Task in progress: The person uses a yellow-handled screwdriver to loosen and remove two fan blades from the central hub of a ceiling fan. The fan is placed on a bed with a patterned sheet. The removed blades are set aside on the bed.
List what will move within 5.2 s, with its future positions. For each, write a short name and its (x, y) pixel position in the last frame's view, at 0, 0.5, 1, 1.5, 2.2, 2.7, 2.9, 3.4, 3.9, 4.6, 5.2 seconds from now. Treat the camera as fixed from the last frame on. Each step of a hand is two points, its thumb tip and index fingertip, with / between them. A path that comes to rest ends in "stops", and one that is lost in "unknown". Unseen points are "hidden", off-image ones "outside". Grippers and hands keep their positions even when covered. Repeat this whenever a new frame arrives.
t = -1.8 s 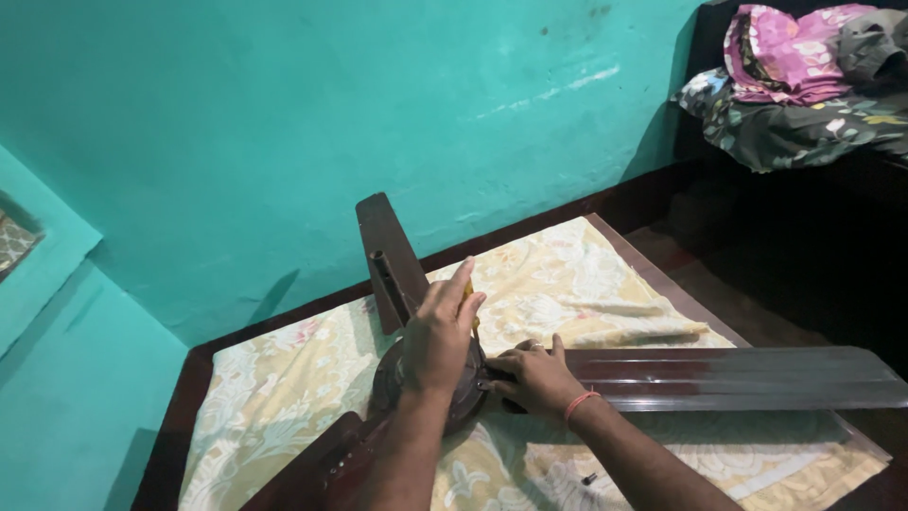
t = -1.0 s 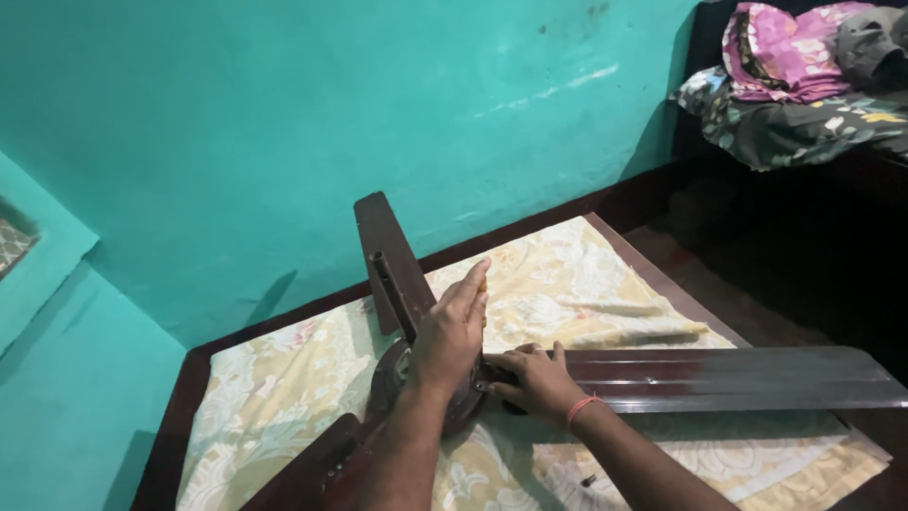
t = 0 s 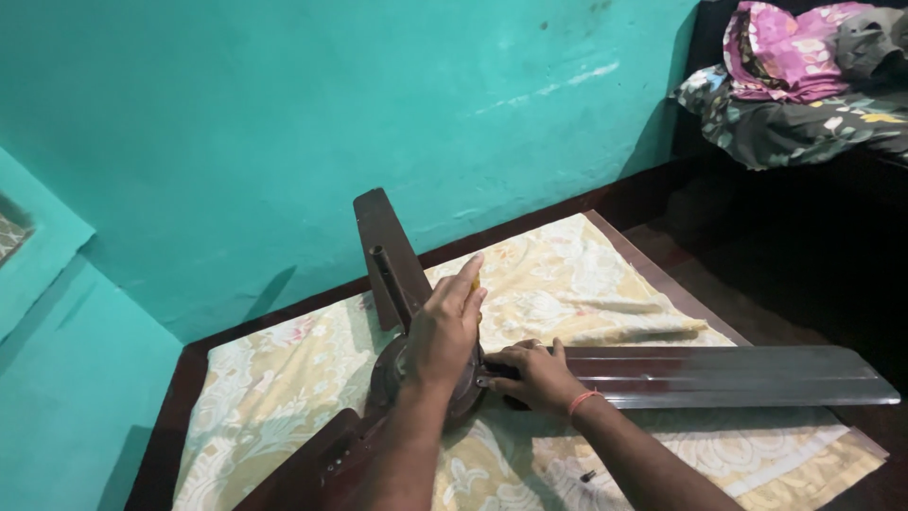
yellow-handled screwdriver: (477, 295) (483, 293) (485, 303) (477, 292) (479, 300) (474, 303) (475, 312) (473, 314) (470, 301) (470, 315) (469, 298)
left hand: (483, 292)/(477, 255) (489, 293)/(486, 254) (486, 290)/(491, 255) (483, 287)/(476, 246) (488, 282)/(477, 251) (483, 287)/(471, 253) (479, 284)/(475, 245) (471, 288)/(465, 256) (478, 294)/(464, 258) (465, 290)/(458, 257) (476, 291)/(464, 261)

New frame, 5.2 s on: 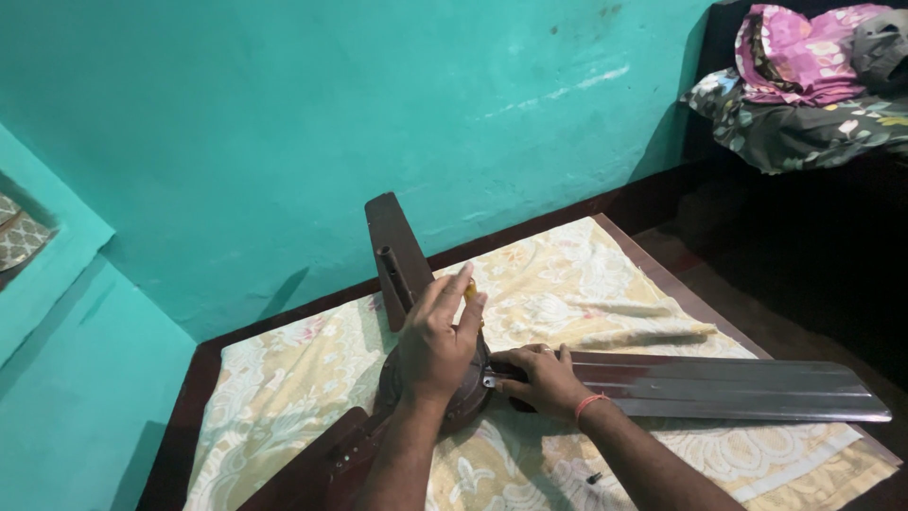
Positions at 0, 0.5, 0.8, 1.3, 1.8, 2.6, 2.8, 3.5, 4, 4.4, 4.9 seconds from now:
dark brown fan blade: (698, 387) (699, 389) (696, 386) (693, 387) (690, 386) (689, 384) (689, 381) (687, 382) (686, 383) (691, 386) (678, 396)

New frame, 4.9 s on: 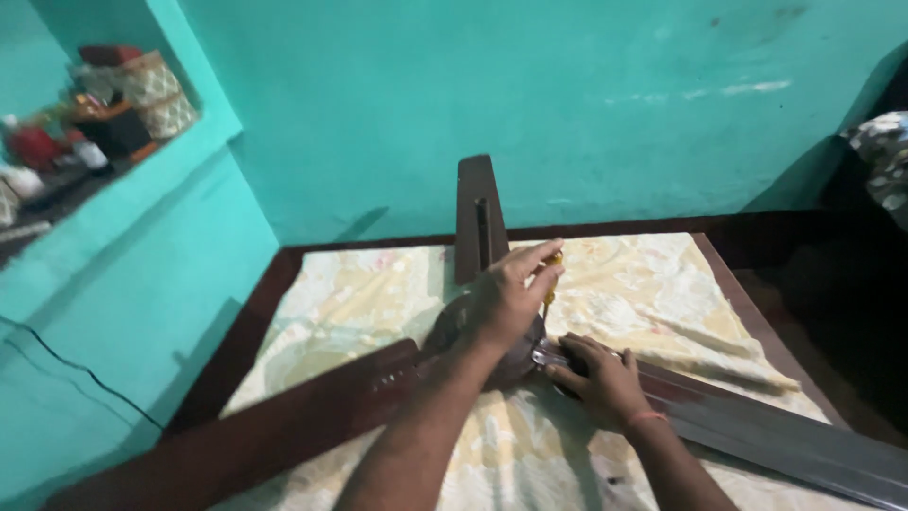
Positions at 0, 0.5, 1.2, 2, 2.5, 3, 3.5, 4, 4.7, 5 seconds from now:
yellow-handled screwdriver: (550, 291) (549, 290) (545, 287) (546, 288) (547, 290) (548, 292) (549, 291) (549, 291) (499, 367) (494, 375)
dark brown fan blade: (745, 429) (764, 420) stops
left hand: (561, 267)/(558, 237) (554, 267)/(553, 240) (549, 268)/(546, 236) (546, 264)/(545, 238) (548, 265)/(547, 240) (554, 269)/(547, 241) (555, 269)/(544, 239) (559, 272)/(547, 247) (496, 335)/(487, 311) (492, 348)/(483, 324)
right hand: (549, 373)/(561, 343) (550, 372)/(562, 341) (550, 373)/(562, 342) (550, 373)/(562, 343) (551, 373)/(563, 342) (551, 362)/(558, 342) (546, 346)/(546, 338) (545, 340)/(544, 334) (613, 488)/(612, 479) (624, 498)/(621, 480)

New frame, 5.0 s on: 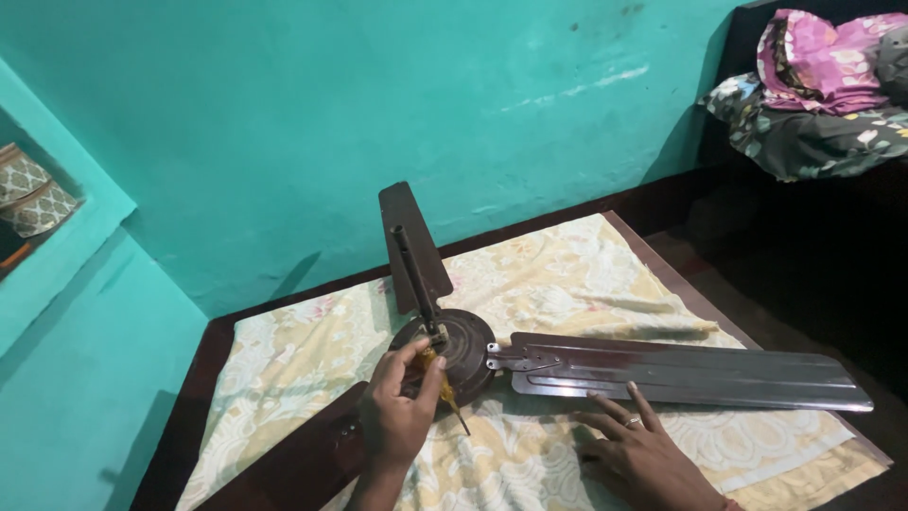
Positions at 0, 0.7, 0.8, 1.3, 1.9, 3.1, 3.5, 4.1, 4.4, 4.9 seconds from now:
yellow-handled screwdriver: (445, 389) (441, 398) (444, 397) (443, 402) (434, 403) (441, 406) (390, 401) (386, 395) (377, 399) (391, 398)
dark brown fan blade: (684, 375) (685, 376) (708, 379) (725, 377) (744, 388) (706, 374) stops
left hand: (438, 363)/(426, 342) (430, 376)/(421, 351) (435, 376)/(425, 351) (431, 382)/(421, 356) (414, 388)/(398, 365) (435, 403)/(416, 374) (379, 401)/(355, 375) (373, 393)/(348, 367) (362, 394)/(332, 366) (378, 394)/(347, 366)
right hand: (589, 473)/(585, 458) (615, 424)/(605, 336) (629, 422)/(619, 339) (656, 407)/(660, 337) (690, 369)/(724, 356) (560, 362)/(561, 345) (508, 342)/(498, 346) (506, 349)/(504, 372) (508, 382)/(513, 400) (512, 354)/(501, 357)

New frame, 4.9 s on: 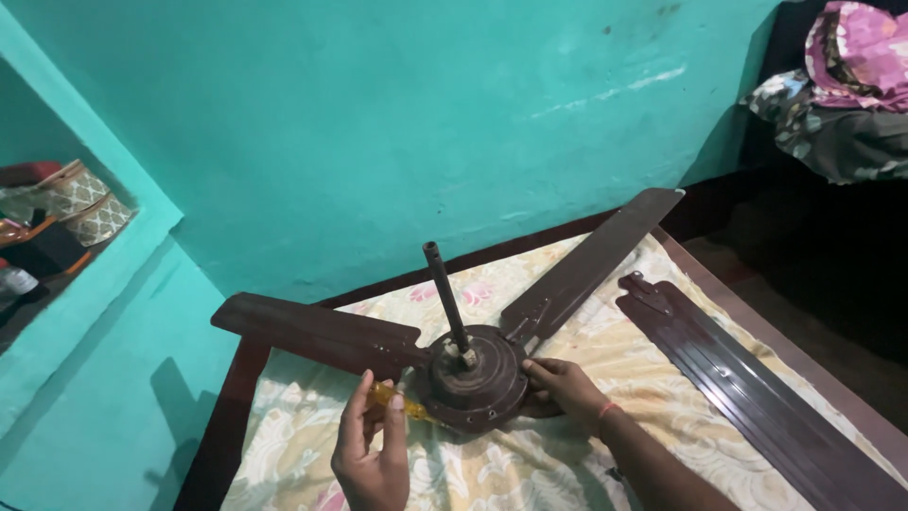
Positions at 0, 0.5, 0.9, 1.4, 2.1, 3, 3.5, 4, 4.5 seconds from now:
yellow-handled screwdriver: (410, 407) (447, 374) (482, 333) (484, 335) (488, 336) (497, 332) stops
left hand: (397, 404)/(367, 375) (440, 371)/(414, 339) (481, 326)/(466, 292) (477, 328)/(468, 293) (481, 326)/(475, 291) (492, 320)/(495, 288) (493, 322)/(487, 289) (507, 317)/(498, 277) (492, 316)/(491, 281)
right hand: (531, 364)/(520, 367) (527, 372)/(522, 373) (524, 381)/(527, 373) (520, 391)/(513, 375) stops

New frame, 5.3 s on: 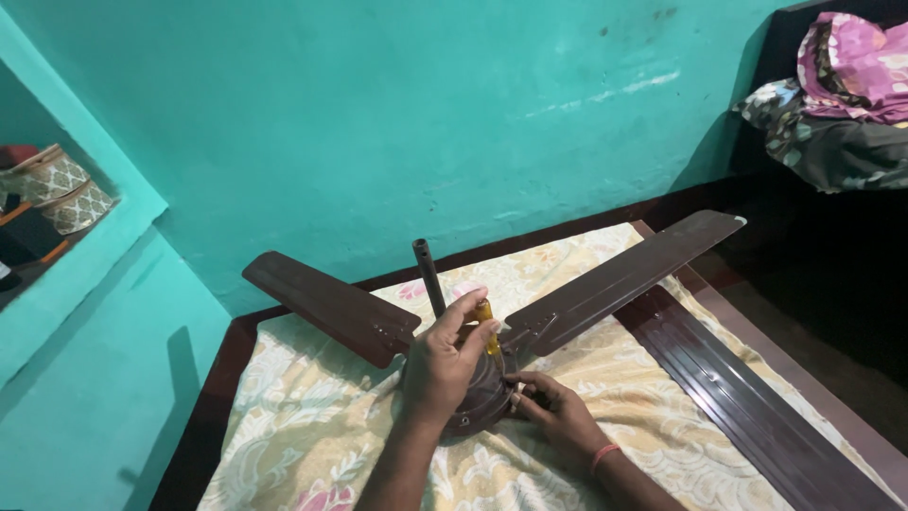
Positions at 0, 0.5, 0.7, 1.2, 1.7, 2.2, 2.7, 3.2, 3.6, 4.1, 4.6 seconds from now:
yellow-handled screwdriver: (491, 339) (482, 327) (481, 315) (485, 315) (490, 317) (491, 318) stops
left hand: (493, 327)/(484, 290) (475, 313)/(470, 276) (476, 303)/(469, 268) (478, 301)/(469, 268) (485, 302)/(476, 268) (489, 300)/(477, 269) (500, 302)/(489, 265) (501, 298)/(495, 268) (505, 296)/(493, 263) (502, 292)/(496, 261) (499, 289)/(493, 263)
right hand: (516, 397)/(504, 380) (546, 356)/(537, 362) (554, 339)/(539, 353) (551, 360)/(537, 374) (552, 366)/(537, 373) (549, 366)/(527, 371) (546, 362)/(523, 372) (543, 366)/(520, 378) (542, 369)/(520, 378) (548, 364)/(523, 375) (551, 363)/(524, 371)

